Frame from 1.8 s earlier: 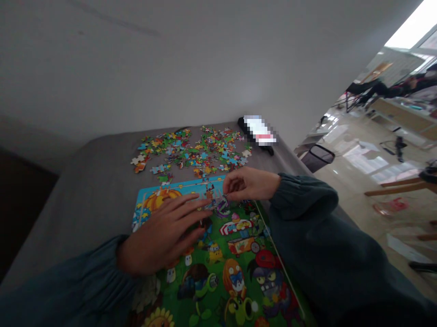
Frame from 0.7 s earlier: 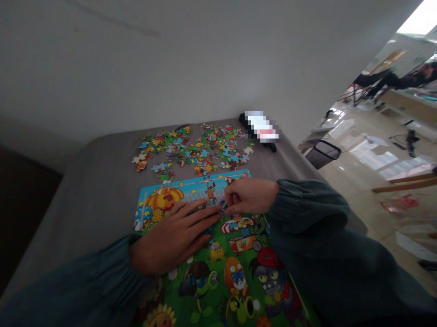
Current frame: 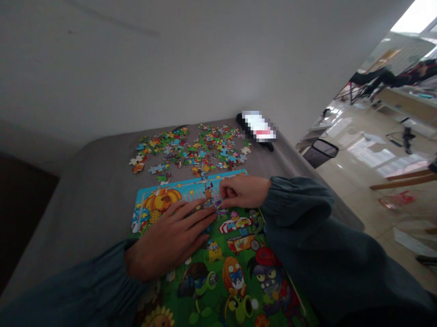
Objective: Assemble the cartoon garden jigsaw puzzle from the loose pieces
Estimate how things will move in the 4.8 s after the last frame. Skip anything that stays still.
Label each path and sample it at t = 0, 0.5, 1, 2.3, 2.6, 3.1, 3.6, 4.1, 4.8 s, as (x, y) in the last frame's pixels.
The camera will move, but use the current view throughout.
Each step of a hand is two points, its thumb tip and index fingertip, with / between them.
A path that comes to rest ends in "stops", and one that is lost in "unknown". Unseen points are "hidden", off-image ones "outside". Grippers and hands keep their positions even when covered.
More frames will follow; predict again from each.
left hand: (210, 234)/(218, 219) (209, 233)/(216, 219) (207, 235)/(216, 219) (155, 188)/(163, 184) (155, 188)/(163, 184) (153, 184)/(161, 178) (165, 147)/(160, 133) (164, 158)/(159, 144) (192, 152)/(192, 142)
right hand: (222, 207)/(225, 200) (220, 209)/(225, 201) (220, 208)/(224, 201) (228, 158)/(224, 151) (222, 157)/(219, 147) (221, 161)/(215, 151) (220, 160)/(214, 150) (221, 159)/(216, 149) (225, 156)/(218, 145)

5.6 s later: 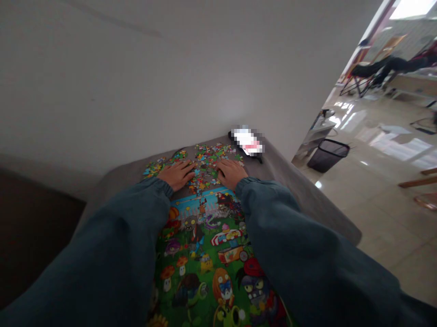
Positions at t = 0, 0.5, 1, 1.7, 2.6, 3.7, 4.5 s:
left hand: (195, 173)/(196, 164) (197, 172)/(195, 162) (184, 169)/(183, 158) (161, 207)/(166, 194) (157, 212)/(165, 201) (161, 213)/(168, 203) (163, 209)/(169, 200)
right hand: (220, 172)/(216, 170) (223, 167)/(222, 157) (222, 166)/(223, 154) (224, 168)/(220, 161) (216, 177)/(219, 174) (216, 183)/(212, 179) (201, 187)/(195, 181)

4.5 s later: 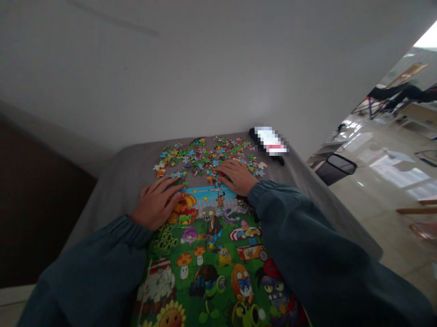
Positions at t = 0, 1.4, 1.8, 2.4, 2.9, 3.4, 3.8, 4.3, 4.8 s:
pale gray puzzle piece: hidden (210, 196) (207, 202) (207, 202) (221, 189) (220, 185) (237, 166) hidden hidden
left hand: (180, 194)/(184, 186) (168, 208)/(175, 203) (170, 219)/(177, 217) (173, 219)/(176, 212) (174, 219)/(171, 180) (171, 225)/(172, 186) (170, 224)/(174, 187) (170, 224)/(170, 183) (169, 223)/(170, 184)
right hand: (219, 177)/(213, 171) (214, 199)/(204, 200) (214, 202)/(206, 205) (214, 203)/(205, 206) (231, 179)/(224, 174) (223, 190)/(222, 187) (241, 169)/(234, 166) (234, 177)/(229, 168) (244, 162)/(241, 149)

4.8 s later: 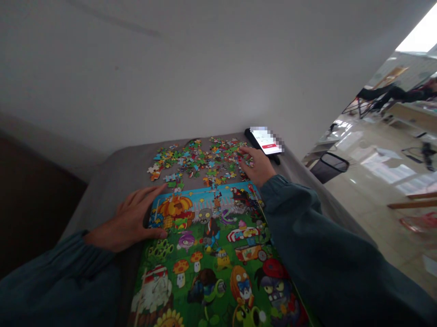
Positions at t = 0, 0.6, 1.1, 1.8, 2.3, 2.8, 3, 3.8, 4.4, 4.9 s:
left hand: (165, 228)/(165, 187) (165, 228)/(165, 188) (164, 231)/(166, 189) (186, 177)/(184, 166) (177, 166)/(178, 162) (192, 182)/(191, 169) (182, 167)/(184, 163) (187, 175)/(187, 167) (195, 177)/(193, 163) (188, 170)/(181, 159)
right hand: (240, 163)/(236, 150) (227, 176)/(228, 157) (230, 177)/(224, 170) (233, 171)/(227, 170) stops

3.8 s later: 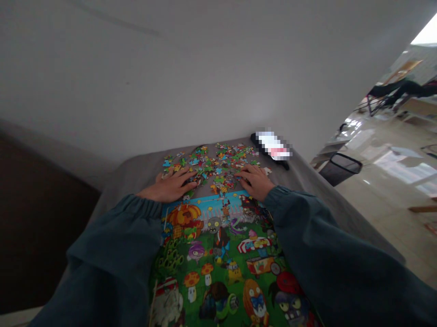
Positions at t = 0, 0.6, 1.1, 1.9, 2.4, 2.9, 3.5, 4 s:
left hand: (195, 182)/(195, 173) (203, 184)/(200, 169) (196, 177)/(189, 165) unknown
right hand: (242, 179)/(234, 177) (241, 180)/(234, 176) (241, 180)/(234, 177) (220, 169)/(215, 161) (217, 165)/(224, 153) (233, 161)/(240, 150) (244, 159)/(242, 155) (235, 158)/(238, 152)

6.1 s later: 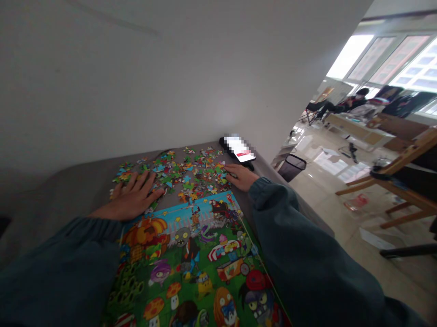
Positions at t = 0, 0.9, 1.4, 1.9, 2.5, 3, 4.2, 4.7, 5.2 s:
green multicolored puzzle piece: hidden hidden hidden hidden hidden (210, 184) (189, 201) (187, 193) hidden
left hand: (160, 188)/(157, 178) (151, 178)/(151, 172) (149, 176)/(149, 170) (151, 176)/(152, 171) (154, 178)/(155, 172) (156, 180)/(157, 173) (194, 207)/(200, 196) (187, 196)/(188, 192) unknown
right hand: (226, 176)/(221, 168) (237, 175)/(231, 172) (239, 176)/(230, 171) (217, 183)/(213, 180) (217, 188)/(214, 186) (210, 192)/(209, 183) (193, 204)/(190, 203) (226, 173)/(222, 165) (224, 172)/(219, 165)

